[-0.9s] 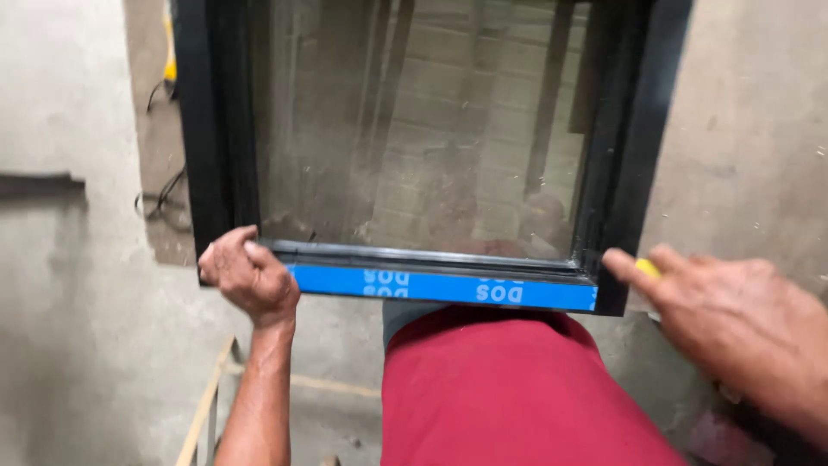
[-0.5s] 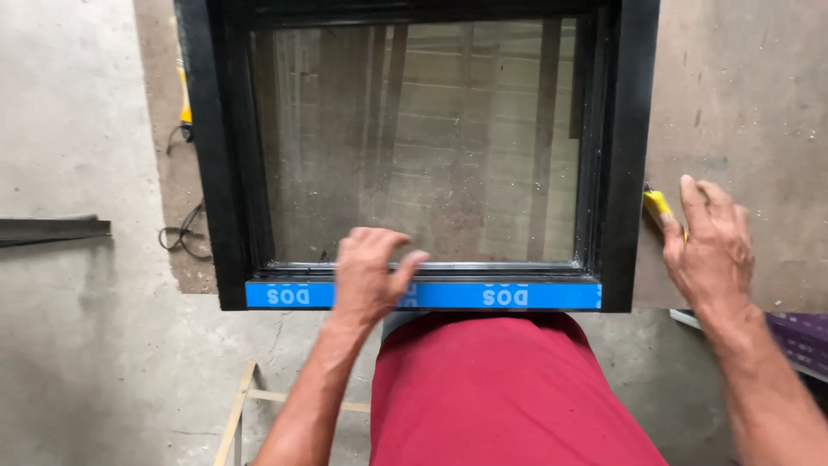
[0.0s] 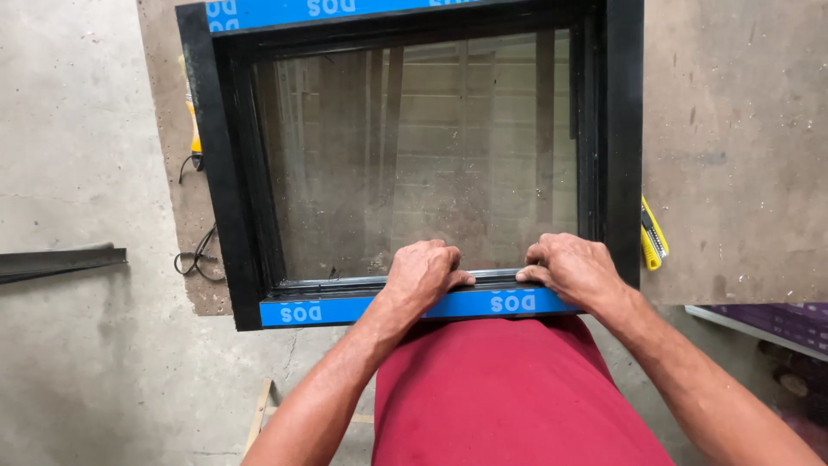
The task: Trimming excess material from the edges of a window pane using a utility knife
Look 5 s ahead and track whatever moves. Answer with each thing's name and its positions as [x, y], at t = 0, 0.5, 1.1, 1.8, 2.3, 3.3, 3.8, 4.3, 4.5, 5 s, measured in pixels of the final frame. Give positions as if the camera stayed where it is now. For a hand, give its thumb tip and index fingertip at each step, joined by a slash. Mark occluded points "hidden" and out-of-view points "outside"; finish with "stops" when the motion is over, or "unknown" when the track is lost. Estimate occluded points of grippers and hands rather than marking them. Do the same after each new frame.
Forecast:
yellow utility knife: [652, 238] [652, 238] [652, 238] [652, 238] [652, 238] hidden hidden [507, 168] [381, 210] [342, 219]
left hand: [473, 278]/[449, 271] [490, 344]/[452, 274] [507, 308]/[465, 284] [493, 302]/[470, 290] [475, 299]/[433, 269] [425, 281]/[382, 260] [291, 292]/[235, 318] [283, 288]/[230, 327] [277, 287]/[214, 326] [270, 281]/[228, 272]
right hand: [522, 272]/[532, 273] [527, 320]/[525, 274] [528, 313]/[525, 279] [512, 315]/[514, 275] [520, 308]/[528, 263] unknown

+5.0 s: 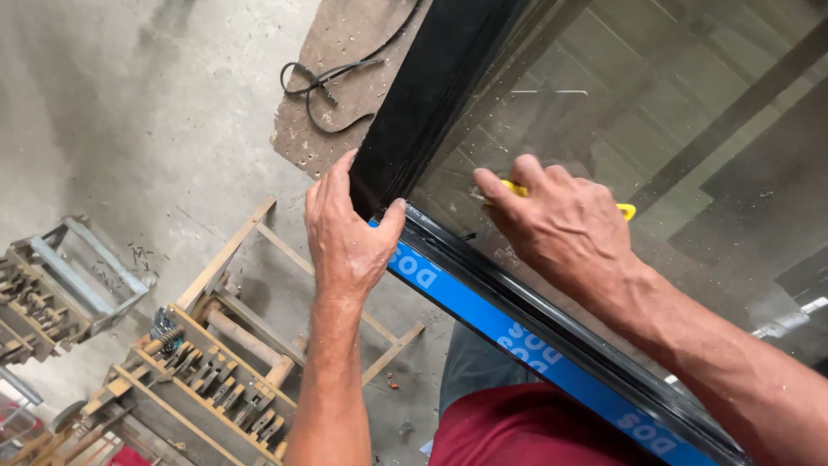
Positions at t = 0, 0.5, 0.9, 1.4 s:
yellow utility knife: [546, 198] [513, 199] [521, 187] [554, 146]
right hand: [492, 203]/[486, 176] [480, 204]/[446, 189] [486, 186]/[461, 179] [509, 136]/[496, 136]

